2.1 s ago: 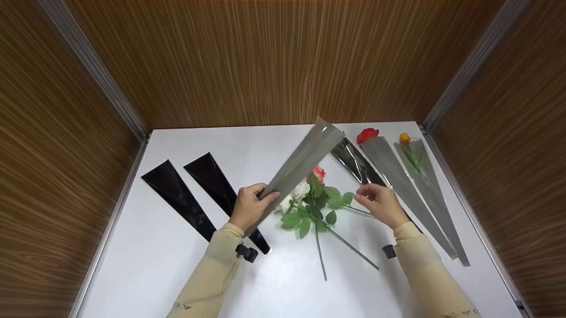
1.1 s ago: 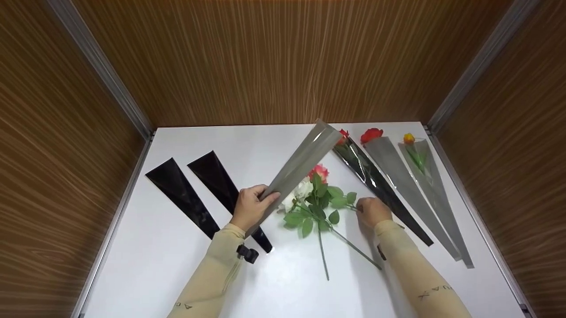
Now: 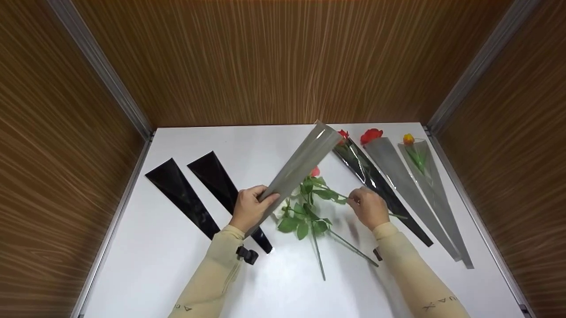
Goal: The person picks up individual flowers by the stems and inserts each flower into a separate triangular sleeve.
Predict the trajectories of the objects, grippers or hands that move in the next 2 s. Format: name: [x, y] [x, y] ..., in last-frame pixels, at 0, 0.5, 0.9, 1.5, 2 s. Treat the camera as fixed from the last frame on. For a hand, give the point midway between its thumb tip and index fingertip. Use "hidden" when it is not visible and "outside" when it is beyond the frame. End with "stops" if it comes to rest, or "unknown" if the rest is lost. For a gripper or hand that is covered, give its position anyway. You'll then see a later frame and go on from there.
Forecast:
white rose with leafy stem: [332, 194] [340, 176] [343, 173] [351, 158] hidden
right hand: [353, 198] [365, 184] [365, 183] [368, 174] unknown

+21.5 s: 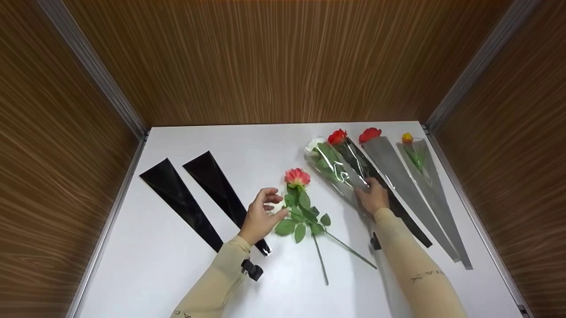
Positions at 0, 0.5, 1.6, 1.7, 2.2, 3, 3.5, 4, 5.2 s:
black triangular sleeve: [218, 190] [218, 190] [218, 190] [218, 190] [218, 190] [218, 190] [220, 187] [226, 189] [248, 190]
left hand: [288, 198] [289, 200] [275, 200] [269, 200] [252, 206] [251, 208] [250, 208] [245, 205] [245, 202]
right hand: [365, 182] [366, 184] [365, 180] [365, 178] [366, 180] [367, 194] [374, 198] [375, 191] [382, 198]

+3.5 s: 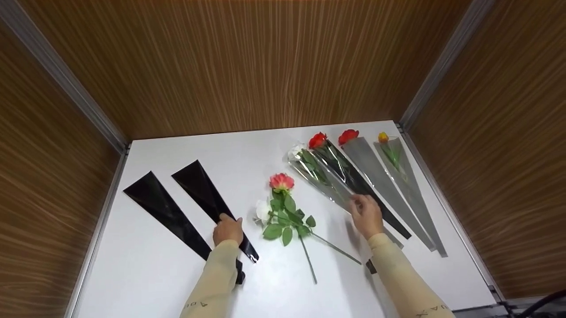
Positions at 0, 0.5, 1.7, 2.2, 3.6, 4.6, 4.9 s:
black triangular sleeve: [207, 198] [212, 199] [235, 200] [232, 194] [282, 209] [293, 195] [291, 197]
left hand: [238, 216] [232, 213] [232, 210] [228, 196] [280, 202] [256, 187] [251, 194]
right hand: [355, 198] [355, 191] [362, 197] [361, 198] [338, 191] [345, 197] [347, 196]

